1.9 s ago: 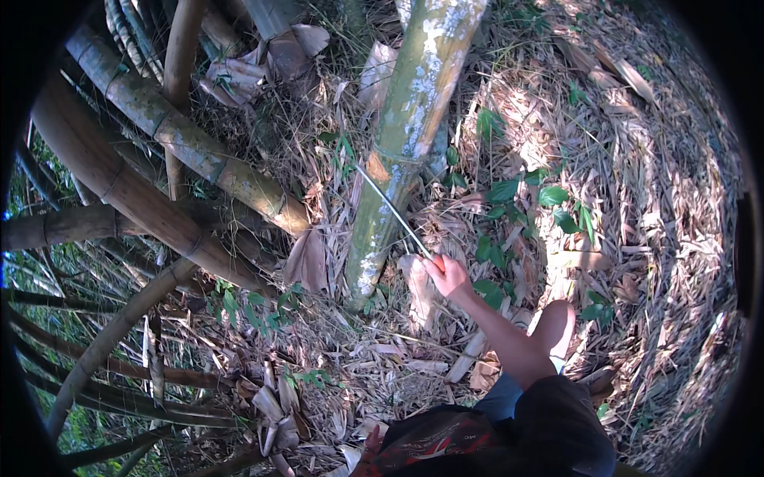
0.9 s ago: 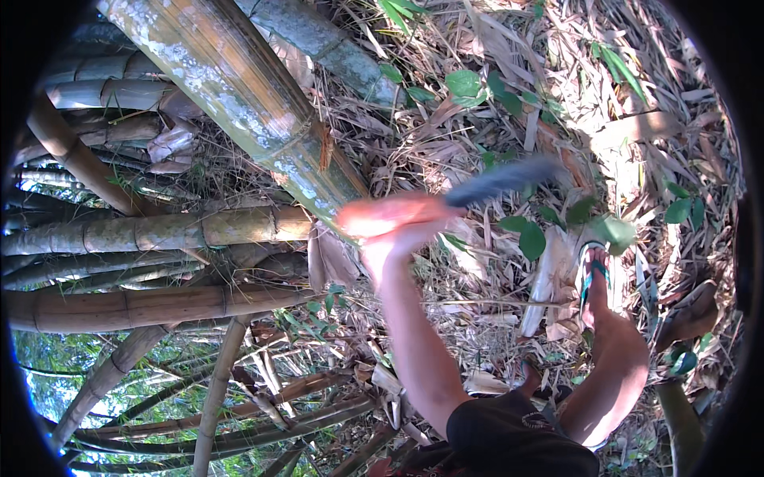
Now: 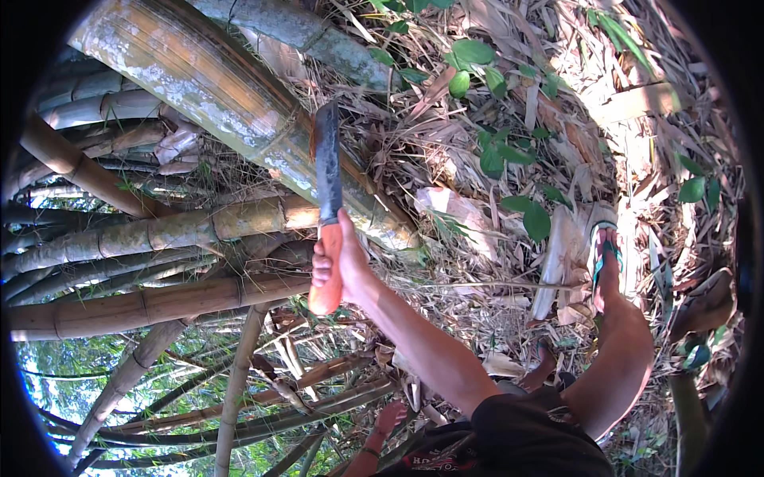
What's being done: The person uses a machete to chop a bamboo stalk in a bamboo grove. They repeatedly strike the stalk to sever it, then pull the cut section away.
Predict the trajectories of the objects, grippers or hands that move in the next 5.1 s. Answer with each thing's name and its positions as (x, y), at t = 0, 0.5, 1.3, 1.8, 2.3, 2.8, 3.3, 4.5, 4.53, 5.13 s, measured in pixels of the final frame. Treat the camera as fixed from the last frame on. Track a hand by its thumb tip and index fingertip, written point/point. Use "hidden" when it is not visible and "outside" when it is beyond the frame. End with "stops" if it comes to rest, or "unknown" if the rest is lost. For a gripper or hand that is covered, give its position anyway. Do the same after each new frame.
machete with orange handle: (330, 205) (345, 175) (372, 166) (331, 184) (316, 174) (447, 126) (405, 35) (400, 93) (422, 81) (392, 113)
left hand: (397, 405)/(403, 403) (396, 422)/(398, 418) (393, 407)/(395, 407) (390, 409)/(393, 409) (393, 410)/(399, 413) (402, 413)/(408, 418) (408, 421)/(413, 425) (410, 410)/(413, 410) stops
right hand: (347, 209)/(328, 249) (376, 186)/(346, 209) (374, 182)/(369, 224) (338, 190)/(337, 229) (316, 191)/(310, 219) (368, 155)/(339, 184) (404, 83)/(367, 128) (402, 133)/(387, 189) (422, 110)/(391, 170) (391, 150)/(377, 192)

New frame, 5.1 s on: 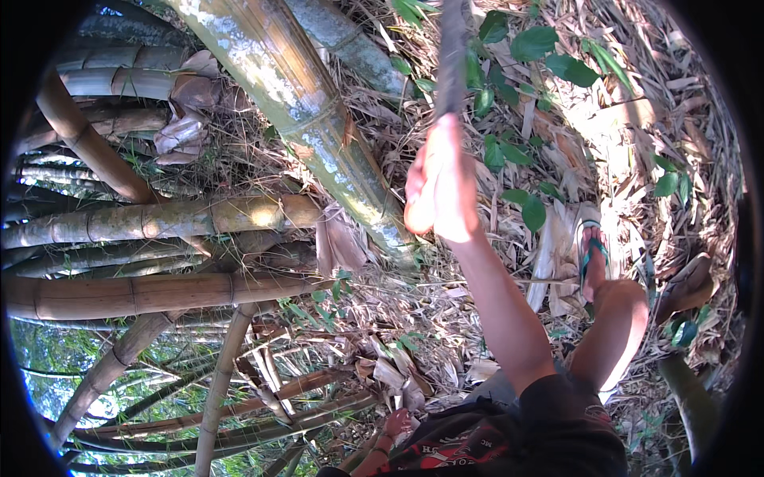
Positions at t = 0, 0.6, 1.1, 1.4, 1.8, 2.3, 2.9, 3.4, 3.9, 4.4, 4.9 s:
machete with orange handle: (450, 98) (406, 119) (359, 189) (415, 210) (55, 167) (341, 146) (134, 154) (161, 165) (358, 121) (137, 138) (338, 135)
left hand: (408, 412)/(409, 407) (416, 406)/(414, 404) (413, 402)/(417, 396) (453, 374)/(449, 367) (468, 377)/(470, 374) (467, 384)/(471, 380) (473, 371)/(477, 370) (479, 380)/(481, 378) (480, 371)/(484, 367) (475, 376)/(478, 376) (488, 362)/(494, 361)
right hand: (449, 123)/(427, 161) (410, 134)/(396, 172) (360, 195)/(364, 230) (429, 232)/(452, 255) (54, 177)/(132, 162) (351, 144)/(389, 160) (146, 183)/(204, 156) (180, 174)/(233, 170) (378, 124)/(419, 146) (164, 171)/(217, 151) (364, 145)/(399, 139)

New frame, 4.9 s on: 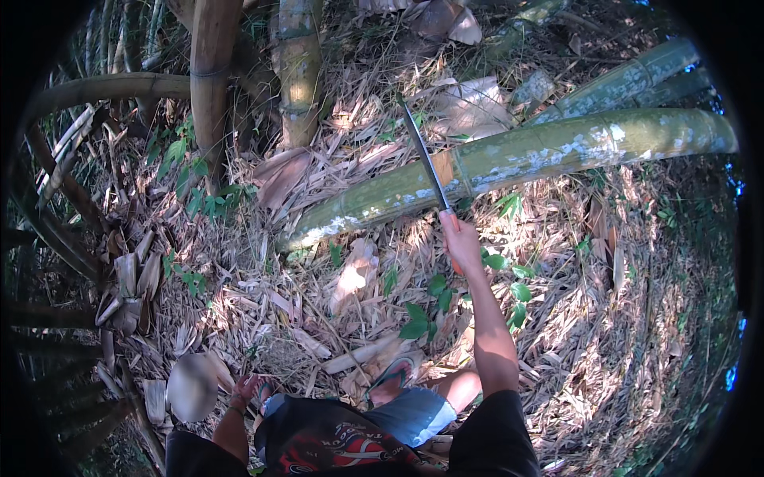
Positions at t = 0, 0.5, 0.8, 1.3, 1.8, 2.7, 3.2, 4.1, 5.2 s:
machete with orange handle: (438, 191) (454, 175) (444, 180) (435, 200) (525, 119) (444, 190) (544, 109) (438, 173) (450, 192)
left hand: (255, 375)/(252, 377) (245, 372)/(240, 372) (244, 378)/(234, 371) (248, 368)/(240, 367) (235, 366)/(229, 368) (244, 359)/(241, 359) (242, 367)/(237, 368) (234, 379)/(234, 378) (251, 370)/(247, 368)
right hand: (442, 216)/(445, 234) (446, 209)/(449, 227) (451, 195)/(440, 220) (433, 217)/(430, 241) (507, 154)/(500, 170) (448, 208)/(451, 218) (515, 141)/(507, 149) (433, 174)/(440, 198) (448, 204)/(450, 234)

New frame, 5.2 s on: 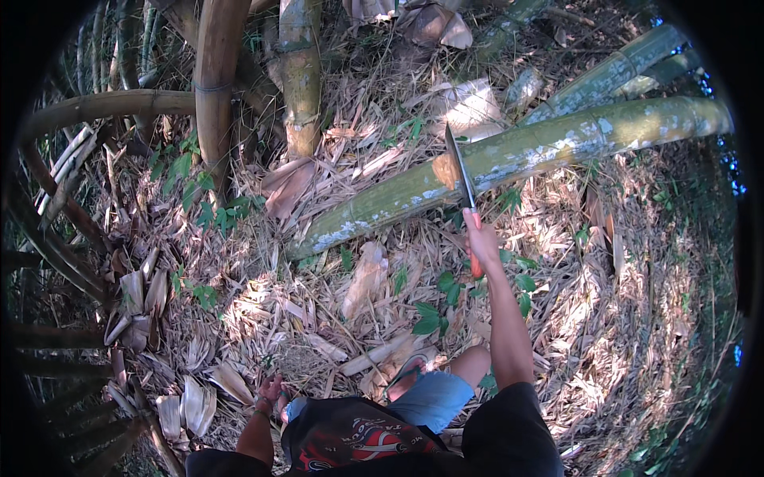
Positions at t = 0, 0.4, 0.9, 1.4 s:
machete with orange handle: (468, 199) (497, 135) (520, 110) (464, 194)
right hand: (467, 210)/(470, 237) (475, 168)/(474, 178) (509, 145)/(501, 174) (466, 208)/(469, 231)

